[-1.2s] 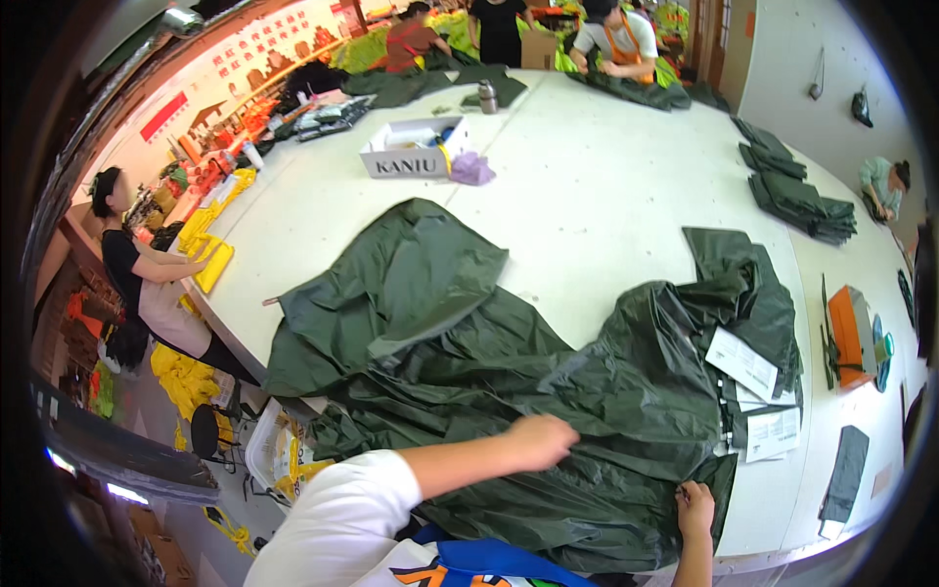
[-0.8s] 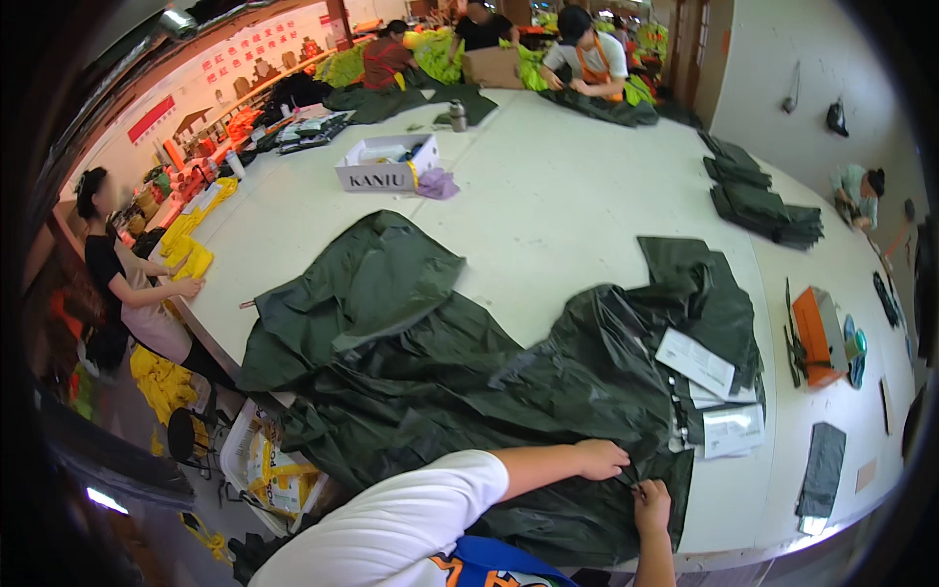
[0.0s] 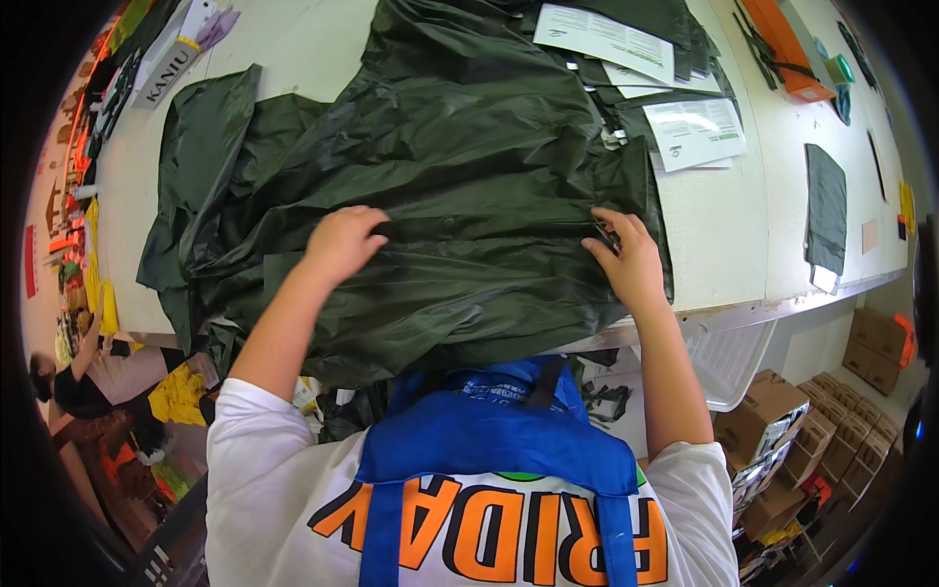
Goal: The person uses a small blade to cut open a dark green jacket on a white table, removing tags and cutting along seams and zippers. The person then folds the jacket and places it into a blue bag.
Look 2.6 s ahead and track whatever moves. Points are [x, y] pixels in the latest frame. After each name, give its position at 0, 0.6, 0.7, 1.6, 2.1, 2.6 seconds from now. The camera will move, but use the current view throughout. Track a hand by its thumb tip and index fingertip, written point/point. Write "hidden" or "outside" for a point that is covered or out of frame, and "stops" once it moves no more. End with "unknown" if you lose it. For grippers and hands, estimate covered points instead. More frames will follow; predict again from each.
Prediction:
dark green jacket: [433, 220] [352, 244] [358, 258] [310, 250] [304, 246] [259, 232]
left hand: [380, 242]/[381, 221] [252, 292]/[249, 286] [249, 300]/[245, 295] [178, 269]/[170, 255] [187, 251]/[160, 249] [96, 218]/[101, 216]
right hand: [594, 243]/[605, 217] [677, 198]/[688, 186] [696, 191]/[709, 180] [511, 105]/[566, 75] [551, 65]/[579, 54] [808, 24]/[805, 26]

